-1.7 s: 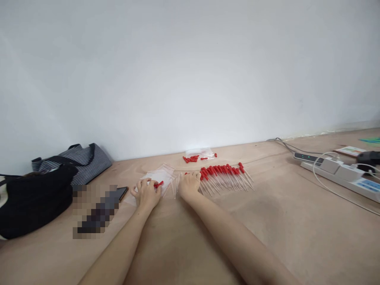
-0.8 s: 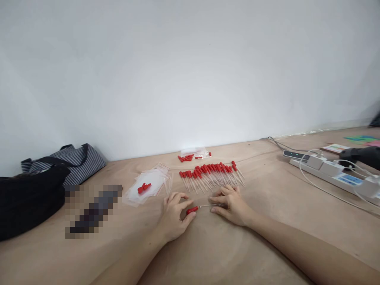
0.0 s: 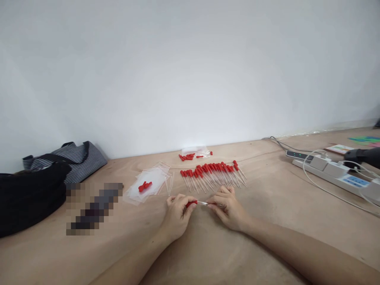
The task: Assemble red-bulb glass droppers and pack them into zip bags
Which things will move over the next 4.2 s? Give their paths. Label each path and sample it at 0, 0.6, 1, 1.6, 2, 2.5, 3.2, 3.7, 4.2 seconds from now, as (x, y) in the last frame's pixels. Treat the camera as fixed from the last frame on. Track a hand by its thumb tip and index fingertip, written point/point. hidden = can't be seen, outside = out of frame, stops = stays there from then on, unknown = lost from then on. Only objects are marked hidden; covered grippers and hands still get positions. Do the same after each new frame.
red rubber bulb: (191, 203) (192, 208) (192, 211) (184, 204) (176, 172) stops
glass dropper tube: (205, 203) (204, 207) (203, 209) (202, 209) (182, 181) hidden hidden (181, 182) (181, 182)
red rubber bulb: hidden hidden hidden hidden hidden (144, 185) (144, 186) (193, 208) (198, 208)
glass dropper tube: hidden hidden hidden hidden hidden hidden (172, 184) (214, 204) (212, 198)
left hand: (195, 204)/(197, 205) (197, 209)/(198, 211) (198, 211)/(199, 215) (189, 203)/(192, 202) (150, 183)/(148, 179) (150, 184)/(147, 183) (150, 180)/(150, 180) (197, 210)/(198, 208) (197, 209)/(201, 208)
right hand: (210, 205)/(207, 207) (208, 206)/(207, 211) (206, 207)/(209, 217) (212, 210)/(217, 215) (185, 186)/(186, 192) (176, 179)/(178, 179) (179, 177)/(179, 178) (222, 201)/(223, 203) (214, 200)/(214, 202)

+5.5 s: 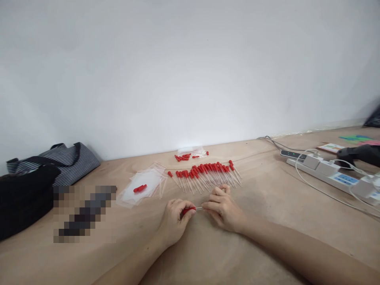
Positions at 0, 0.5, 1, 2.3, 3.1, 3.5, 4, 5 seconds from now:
red rubber bulb: (189, 210) (189, 215) (190, 216) (168, 175) stops
glass dropper tube: (201, 208) (200, 212) (200, 213) (173, 188) hidden hidden (173, 187) (173, 187)
red rubber bulb: hidden hidden hidden hidden (140, 189) (136, 191) (157, 189) (188, 204)
glass dropper tube: hidden hidden hidden hidden hidden (161, 187) (191, 188) (199, 204)
left hand: (194, 210)/(194, 212) (195, 214)/(195, 217) (195, 216)/(196, 219) (173, 183)/(173, 184) (138, 189)/(140, 187) (136, 191)/(139, 188) (157, 193)/(161, 189) (190, 204)/(193, 207)
right hand: (205, 209)/(204, 213) (203, 210)/(206, 218) (203, 211)/(206, 221) (210, 202)/(209, 207) (170, 190)/(171, 193) (163, 182)/(166, 184) (195, 188)/(193, 189) (203, 208)/(201, 210)

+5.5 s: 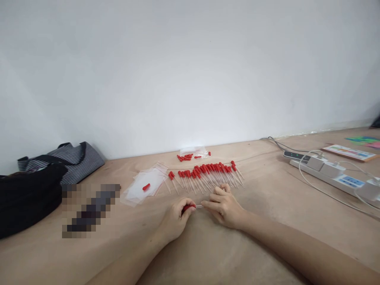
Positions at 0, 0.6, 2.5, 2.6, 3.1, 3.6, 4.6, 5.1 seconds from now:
red rubber bulb: (189, 207) (191, 211) (168, 173) (169, 173) (172, 175) stops
glass dropper tube: (200, 207) (201, 208) (172, 183) (173, 183) (176, 185) stops
red rubber bulb: (146, 187) (146, 187) (146, 187) (146, 187) (146, 187) (144, 183) (195, 203) (192, 201)
glass dropper tube: (167, 187) (167, 187) (167, 187) (167, 187) (167, 187) (166, 185) (209, 207) (205, 198)
left hand: (193, 207)/(195, 209) (196, 211)/(197, 215) (172, 176)/(170, 173) (173, 175)/(172, 175) (148, 180)/(144, 179) (146, 184)/(145, 185) (194, 205)/(200, 202) (196, 204)/(197, 203)
right hand: (207, 206)/(203, 208) (204, 208)/(208, 217) (213, 202)/(209, 199) (213, 203)/(209, 200) (209, 201)/(207, 203) (165, 187)/(169, 185) (217, 206)/(216, 201) (212, 197)/(212, 201)

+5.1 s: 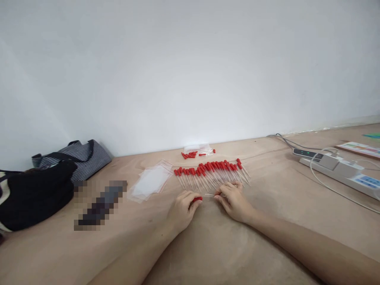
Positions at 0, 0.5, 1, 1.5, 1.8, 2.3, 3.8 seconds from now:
red rubber bulb: (197, 199) (195, 200) (197, 204) (196, 206) (195, 204) (196, 203) (214, 182)
glass dropper tube: (210, 196) (206, 200) (206, 203) (205, 204) (205, 202) (205, 201) (225, 184)
left hand: (201, 201)/(202, 201) (200, 200)/(201, 201) (201, 204)/(201, 207) (200, 205)/(200, 209) (202, 205)/(200, 205) (201, 203)/(199, 206) (186, 206)/(187, 211)
right hand: (217, 195)/(217, 199) (213, 203)/(210, 205) (216, 202)/(211, 206) (208, 203)/(208, 207) (208, 201)/(210, 207) (208, 200)/(208, 205) (228, 186)/(221, 183)

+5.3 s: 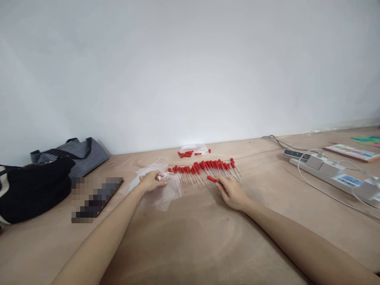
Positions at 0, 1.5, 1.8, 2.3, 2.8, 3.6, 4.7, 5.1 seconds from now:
red rubber bulb: (212, 179) (229, 175) (224, 179) (216, 194) (215, 200) (205, 206) stops
glass dropper tube: (221, 184) (217, 190) (212, 191) (205, 204) (203, 208) (193, 211) stops
right hand: (218, 184)/(212, 183) (222, 177)/(230, 173) (218, 180)/(226, 178) (216, 196)/(217, 192) (215, 203)/(216, 203) (206, 208)/(206, 208) (217, 186)/(218, 189) (205, 171)/(209, 172)

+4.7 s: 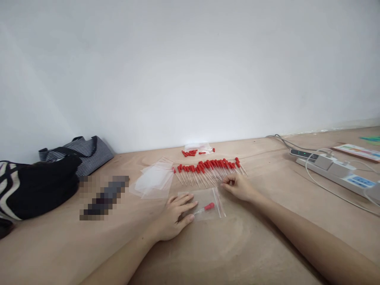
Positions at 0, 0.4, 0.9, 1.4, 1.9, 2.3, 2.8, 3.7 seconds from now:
red-bulb glass dropper: hidden hidden hidden (215, 172) (233, 182) (223, 187) (210, 196) (201, 204)
right hand: (223, 185)/(223, 188) (209, 169)/(213, 171) (210, 166)/(216, 166) (215, 164)/(217, 159) (236, 172)/(237, 170) (225, 180)/(231, 179) (216, 196)/(216, 193) (223, 168)/(226, 172)

